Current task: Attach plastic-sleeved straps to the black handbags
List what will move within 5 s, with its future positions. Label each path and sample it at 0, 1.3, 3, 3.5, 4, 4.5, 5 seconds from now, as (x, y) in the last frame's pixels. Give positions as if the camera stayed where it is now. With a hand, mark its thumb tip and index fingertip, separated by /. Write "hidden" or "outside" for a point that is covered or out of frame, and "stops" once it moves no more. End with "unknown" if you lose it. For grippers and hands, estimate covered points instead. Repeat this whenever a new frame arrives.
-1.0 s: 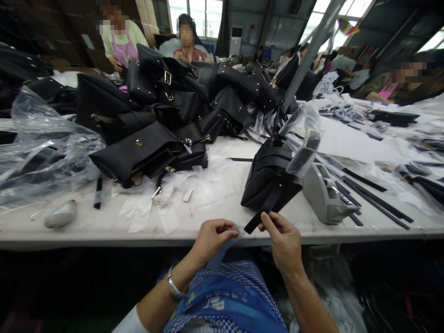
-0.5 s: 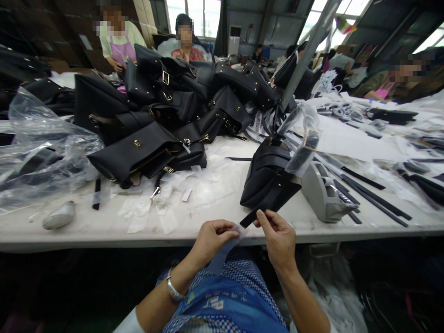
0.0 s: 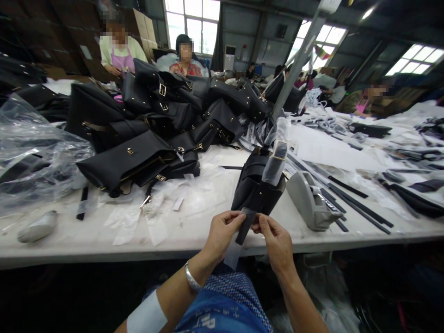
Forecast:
short clear plastic sleeve: (239, 237) (251, 205) (254, 207) (252, 206) (256, 208) (252, 214) (252, 213)
left hand: (247, 215)/(248, 215) (250, 218)/(256, 216) (257, 213)/(252, 214) (255, 214)/(250, 215) (254, 216)/(255, 210) (251, 212)/(248, 226) (253, 212)/(249, 229)
right hand: (260, 217)/(254, 216) (251, 204)/(251, 214) unknown

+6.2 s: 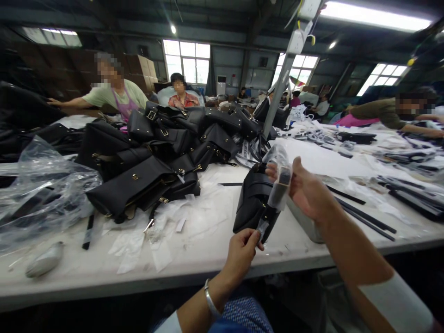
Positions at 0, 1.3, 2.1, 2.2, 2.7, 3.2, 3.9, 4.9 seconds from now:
black handbag with sleeved strap: (258, 202) (262, 212) (268, 212) (267, 211) stops
short clear plastic sleeve: hidden hidden (217, 222) (216, 232) (198, 275) (207, 263) stops
left hand: (260, 231)/(261, 247) (249, 253)/(252, 267) (219, 223)/(217, 217) (217, 231)/(217, 224) (210, 265)/(206, 259) stops
right hand: (296, 157)/(277, 163) (247, 245)/(242, 245) (246, 245)/(244, 256) (245, 244)/(242, 253) (248, 233)/(246, 232) stops

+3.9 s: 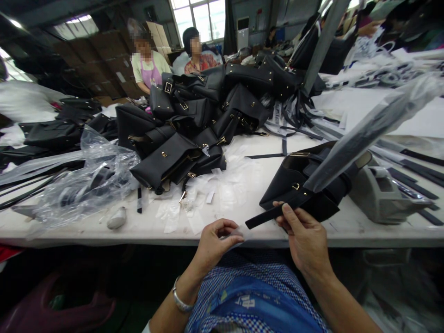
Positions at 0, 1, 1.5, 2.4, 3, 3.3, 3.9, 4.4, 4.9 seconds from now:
black handbag with sleeved strap: (309, 183) (307, 183) (308, 184) (310, 187) (307, 187) (309, 186) (310, 192) stops
short clear plastic sleeve: (239, 234) (239, 233) (255, 233) (286, 213) (290, 211) (279, 227) (288, 216) (290, 214) (286, 215)
left hand: (243, 239)/(238, 230) (244, 236)/(239, 227) (269, 213)/(267, 214) (286, 212)/(284, 214) (285, 235)/(295, 225) (267, 233)/(275, 228) (291, 223)/(287, 221) (293, 224)/(286, 221) (287, 222)/(285, 217)
right hand: (283, 207)/(280, 204) (281, 207)/(278, 204) (285, 208)/(274, 211) (296, 207)/(298, 227) (291, 210)/(292, 227) (293, 205)/(290, 223) (417, 187)/(407, 188) outside/(438, 190) (397, 225)/(391, 229)

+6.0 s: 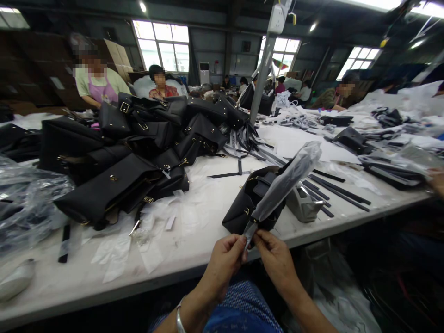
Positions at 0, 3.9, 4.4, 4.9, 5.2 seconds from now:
black handbag with gold clasp: hidden (199, 127) (233, 155) (256, 227) (254, 220)
left hand: (247, 234)/(248, 249) (199, 116)/(193, 108) (230, 138)/(221, 119) (247, 260)/(248, 261) (286, 278)/(286, 269)

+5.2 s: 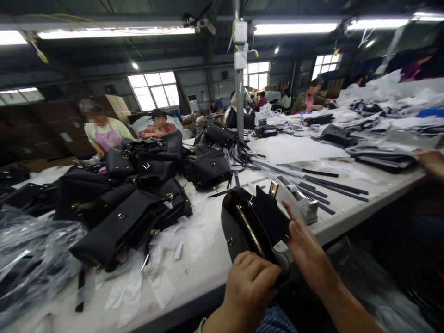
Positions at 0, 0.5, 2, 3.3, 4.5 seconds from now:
black handbag with gold clasp: (251, 231) (255, 247) (244, 229) (246, 208) (246, 208)
black strap in plastic sleeve: hidden hidden (294, 164) (158, 253) (122, 297)
left hand: (283, 281)/(284, 272) (219, 210)/(220, 191) (222, 204)/(219, 203) (186, 232)/(178, 245) (164, 310)/(178, 297)
right hand: (286, 219)/(281, 201) (269, 214)/(263, 206) (295, 166)/(294, 168) (263, 208)/(266, 221) (252, 256)/(249, 249)

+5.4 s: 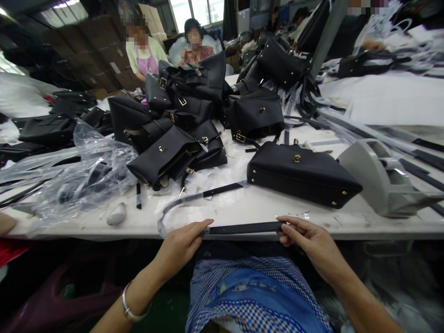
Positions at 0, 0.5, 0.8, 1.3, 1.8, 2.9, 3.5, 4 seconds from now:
black handbag with gold clasp: (302, 174) (302, 174) (302, 174) (302, 174) (302, 174) (302, 174) (296, 175) (301, 195)
black strap in plastic sleeve: (164, 220) (161, 230) (160, 230) (160, 231) (172, 225) (185, 222) (210, 204) (243, 183)
left hand: (199, 236)/(212, 223) (200, 253)/(204, 240) (201, 252)/(205, 239) (204, 243)/(197, 257) (250, 222)/(251, 241) (236, 217)/(227, 229) (267, 165)/(259, 174) (329, 138)/(313, 143)
right hand: (282, 226)/(276, 219) (268, 249)/(264, 238) (267, 250)/(265, 236) (269, 232)/(273, 251) (285, 211)/(279, 214) unknown

